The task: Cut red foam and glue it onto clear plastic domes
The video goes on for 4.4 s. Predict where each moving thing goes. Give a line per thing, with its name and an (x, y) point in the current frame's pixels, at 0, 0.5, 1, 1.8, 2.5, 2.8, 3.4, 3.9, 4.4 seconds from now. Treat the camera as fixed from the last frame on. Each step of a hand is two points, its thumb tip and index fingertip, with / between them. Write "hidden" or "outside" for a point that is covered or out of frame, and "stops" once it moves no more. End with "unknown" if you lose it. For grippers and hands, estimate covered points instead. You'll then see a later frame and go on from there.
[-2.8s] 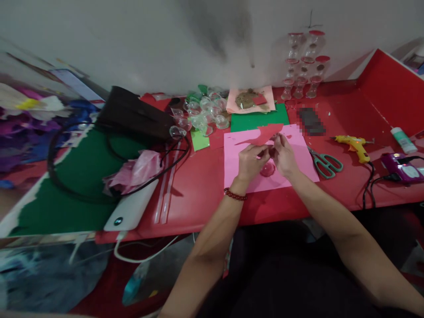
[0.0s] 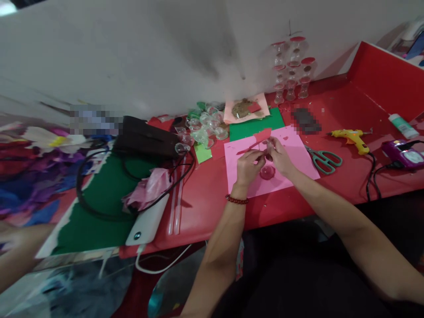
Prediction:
red foam piece: (260, 138) (261, 139) (259, 139) (262, 138) (257, 141) (255, 143) (259, 142) (255, 145) (254, 150)
left hand: (261, 156)/(266, 156) (263, 153)/(265, 157) (261, 156)/(265, 155) (250, 148)/(249, 153) (265, 154)/(259, 153) (266, 152)/(259, 149) (264, 157)/(262, 154) (262, 157)/(260, 152) (259, 159)/(260, 151)

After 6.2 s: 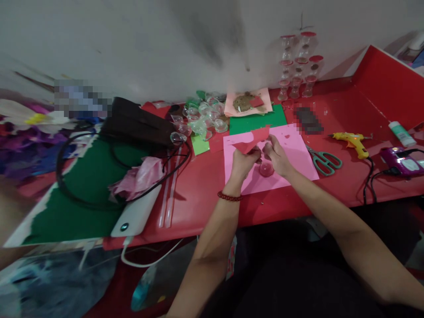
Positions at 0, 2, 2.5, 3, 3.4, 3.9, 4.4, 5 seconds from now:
red foam piece: (256, 140) (257, 138) (259, 138) (263, 135) (263, 133) (258, 138) (260, 136) (270, 131)
left hand: (261, 153)/(258, 152) (261, 153)/(262, 155) (263, 154)/(263, 153) (260, 153)/(264, 157) (260, 152)/(264, 154) (249, 147)/(252, 149) (255, 145)/(260, 143) (265, 146)/(262, 137)

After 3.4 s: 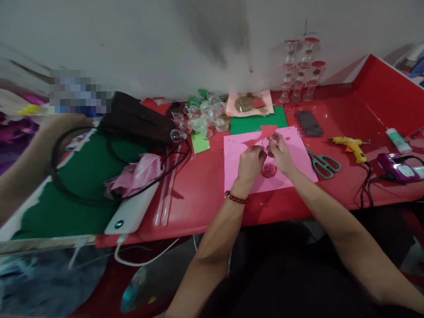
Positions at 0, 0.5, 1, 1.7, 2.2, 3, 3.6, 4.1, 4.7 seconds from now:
red foam piece: (264, 134) (259, 139) (261, 137) (271, 132) (262, 139) (272, 129) (258, 119) (258, 120) (269, 122)
clear plastic dome: (269, 146) (270, 151) (270, 149) (268, 151) (257, 154) (261, 146) (252, 142) (251, 141) (254, 141)
green-handled scissors: (320, 163) (320, 163) (320, 163) (320, 163) (320, 163) (320, 163) (319, 163) (335, 159) (277, 156)
left hand: (260, 153)/(264, 155) (250, 148)/(252, 150) (256, 146)/(261, 144) (266, 147)/(263, 138) (269, 149)/(264, 144) (262, 148)/(260, 139) (251, 140)/(250, 134) (250, 139)/(247, 132) (256, 142)/(253, 136)
right hand: (269, 137)/(268, 135) (269, 137)/(267, 139) (278, 128)/(270, 140) (272, 135)/(269, 137) unknown

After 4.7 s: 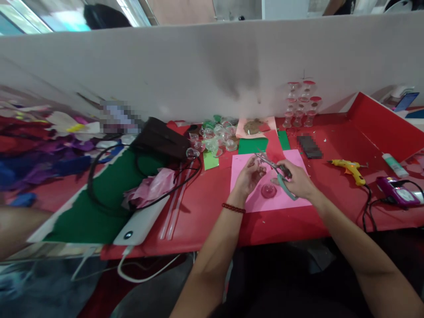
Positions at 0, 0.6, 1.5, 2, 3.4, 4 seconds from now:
red foam piece: (273, 145) (262, 139) (255, 138) (255, 140) (261, 138) (265, 139)
left hand: (262, 162)/(258, 157) (257, 160)/(251, 154) (257, 160)/(249, 154) (258, 160)/(250, 153) (253, 158)/(251, 152) (258, 159)/(256, 155)
right hand: (271, 182)/(274, 171) (271, 184)/(272, 176) (274, 184)/(270, 180) (275, 184)/(271, 177) (273, 185)/(273, 174) (271, 186)/(279, 186)

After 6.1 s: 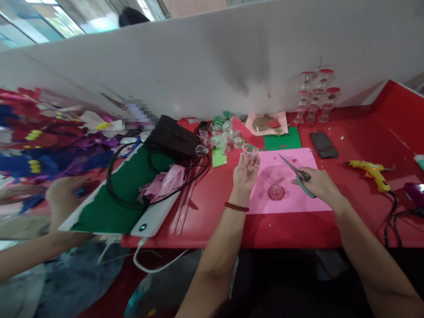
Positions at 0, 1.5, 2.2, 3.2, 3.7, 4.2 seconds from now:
red foam piece: (255, 141) (278, 153) (271, 146) (273, 150) (267, 147) (268, 145)
clear plastic dome: (250, 151) (278, 175) (277, 169) (274, 165) (266, 160) (267, 161)
green-handled scissors: (298, 175) (335, 187) (335, 187) (335, 187) (320, 178) (335, 182)
left hand: (247, 153)/(247, 150) (278, 171)/(273, 157) (272, 165)/(267, 160) (278, 166)/(275, 161) (268, 160)/(264, 157) (269, 163)/(265, 158)
right hand: (293, 180)/(297, 177) (287, 160)/(284, 160) (280, 169)/(283, 161) (283, 164)/(285, 171) (311, 175)/(310, 174) (337, 189)/(336, 173)

